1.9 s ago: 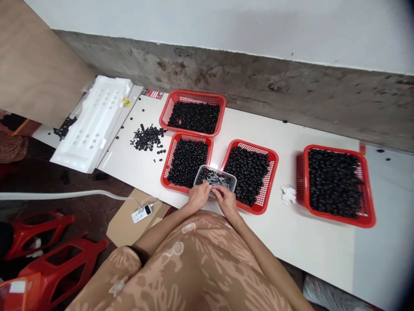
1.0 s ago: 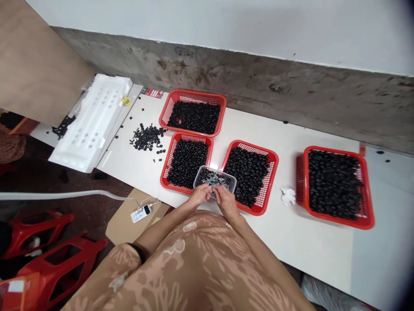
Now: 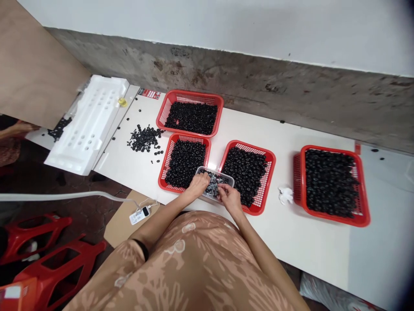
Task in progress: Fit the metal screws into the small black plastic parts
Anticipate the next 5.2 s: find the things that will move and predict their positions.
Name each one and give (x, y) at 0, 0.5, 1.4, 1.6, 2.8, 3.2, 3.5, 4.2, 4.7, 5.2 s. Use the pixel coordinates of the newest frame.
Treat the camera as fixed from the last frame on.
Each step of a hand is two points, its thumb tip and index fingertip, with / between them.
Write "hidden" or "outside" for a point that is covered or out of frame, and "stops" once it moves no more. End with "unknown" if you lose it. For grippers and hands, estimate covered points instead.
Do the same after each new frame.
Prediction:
small black plastic part: (218, 187) (217, 185) (227, 186) (227, 191) (224, 191) (219, 191) (219, 190) (209, 193) (206, 194) (204, 194)
left hand: (206, 180)/(207, 181) (213, 184)/(213, 183) (204, 181)/(205, 182) (208, 190)/(207, 192) (221, 190)/(220, 189) (216, 188)/(218, 186) (214, 186)/(216, 184) (207, 200)/(210, 193) (205, 197)/(207, 193) (204, 196)/(207, 193)
right hand: (218, 188)/(217, 186) (217, 184)/(214, 188) (230, 186)/(228, 189) (227, 189)/(227, 193) (223, 191)/(223, 194) (219, 191)/(219, 194) (220, 191)/(219, 194) (212, 191)/(212, 190) (217, 187)/(215, 181) (220, 184)/(218, 181)

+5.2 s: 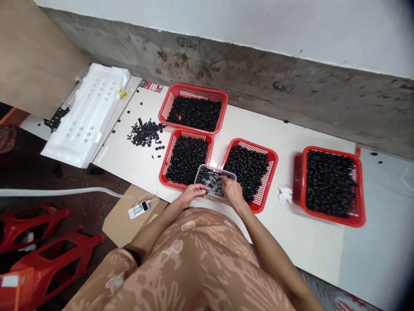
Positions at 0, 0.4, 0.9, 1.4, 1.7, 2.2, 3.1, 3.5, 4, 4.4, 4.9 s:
small black plastic part: (206, 191) (207, 190) (210, 182) (213, 183) (217, 183) (215, 184) (216, 187) (216, 191) stops
left hand: (207, 192)/(209, 190) (207, 192)/(209, 190) (208, 184)/(210, 183) (214, 186)/(214, 186) (214, 189)/(216, 180) (215, 187)/(213, 176) (217, 187)/(217, 189) (218, 191)/(217, 195) (216, 191)/(217, 195) (217, 195)/(217, 193) (217, 195)/(217, 196)
right hand: (222, 181)/(220, 179) (216, 175)/(216, 177) (214, 183)/(211, 179) (217, 185)/(210, 181) (221, 185)/(216, 182) (218, 189)/(214, 180) (213, 188)/(215, 182) (214, 191)/(215, 185) (214, 194)/(213, 189) stops

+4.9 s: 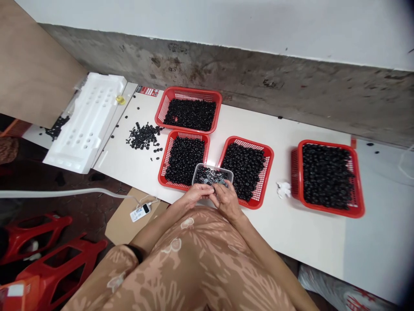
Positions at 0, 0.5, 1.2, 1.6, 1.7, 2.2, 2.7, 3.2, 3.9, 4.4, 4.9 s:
small black plastic part: hidden hidden hidden (204, 179) (207, 180) (210, 183) (209, 185) (223, 183) (227, 185) stops
left hand: (214, 192)/(214, 193) (207, 182)/(207, 183) (199, 181)/(199, 180) (204, 182)/(203, 180) (206, 182)/(206, 181) (209, 185)/(209, 185) (208, 186)/(210, 185) (205, 181)/(208, 180) (213, 173)/(215, 173) (204, 175)/(205, 176) (207, 176)/(210, 176)
right hand: (211, 192)/(209, 187) (225, 177)/(227, 169) (208, 177)/(209, 177) (209, 179)/(207, 179) (209, 182)/(207, 181) (211, 182)/(210, 187) (211, 185)/(209, 187) (223, 184)/(221, 184) (228, 185)/(226, 185) stops

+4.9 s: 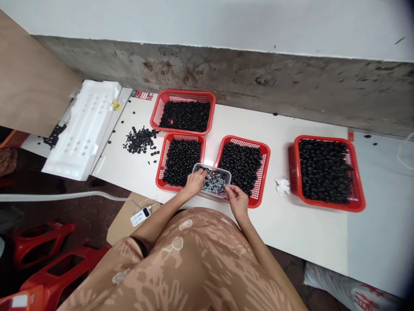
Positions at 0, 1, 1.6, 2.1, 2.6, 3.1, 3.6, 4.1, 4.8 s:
small black plastic part: (225, 187) (224, 187) (222, 186) (224, 186) (224, 186) (224, 187) (224, 186) (217, 186) (207, 187)
left hand: (203, 177)/(207, 177) (207, 185)/(208, 185) (206, 181)/(207, 186) (205, 184)/(207, 182) (198, 174)/(198, 175) (197, 174)/(200, 174) (203, 176)/(203, 179) (207, 187)/(207, 181) (207, 190)/(208, 184)
right hand: (226, 187)/(225, 187) (225, 187)/(224, 186) (223, 186)/(222, 186) (224, 187)/(223, 186) (225, 187)/(224, 186) (225, 186)/(224, 186) (225, 187)/(224, 186) (219, 187)/(217, 186) (211, 190)/(208, 189)

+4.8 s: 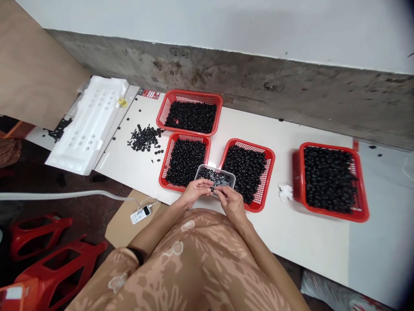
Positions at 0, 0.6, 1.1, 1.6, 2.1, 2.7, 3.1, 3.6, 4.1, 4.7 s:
small black plastic part: (213, 188) (209, 197) (202, 192) (204, 191) (205, 191) (202, 190) (203, 190) (209, 181) stops
left hand: (213, 191)/(213, 185) (208, 199)/(209, 194) (202, 190)/(205, 189) (203, 191)/(206, 189) (204, 191)/(206, 189) (201, 190)/(203, 188) (202, 189)/(204, 188) (207, 184)/(210, 184) (211, 186)/(213, 186) (211, 186)/(210, 177)
right hand: (216, 191)/(213, 190) (210, 198)/(211, 199) (222, 180)/(219, 181) (221, 182)/(219, 182) (216, 182)/(216, 183) (219, 176)/(216, 174) (218, 175)/(217, 175) (213, 179)/(210, 181) (215, 185)/(210, 182) (216, 185)/(210, 183)

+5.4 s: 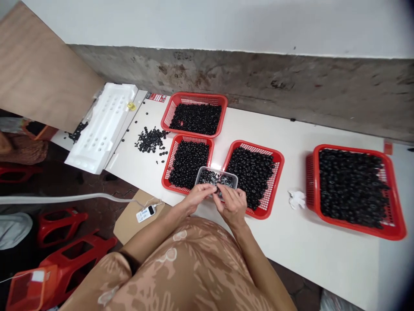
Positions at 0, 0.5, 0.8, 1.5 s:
small black plastic part: (217, 188) (210, 189) (209, 189) (209, 205)
left hand: (218, 189)/(219, 191) (212, 188)/(210, 193) (209, 189)/(210, 196) (207, 205)/(210, 211)
right hand: (216, 193)/(217, 185) (207, 191)/(210, 186) (206, 191)/(209, 185) (207, 207)/(208, 203)

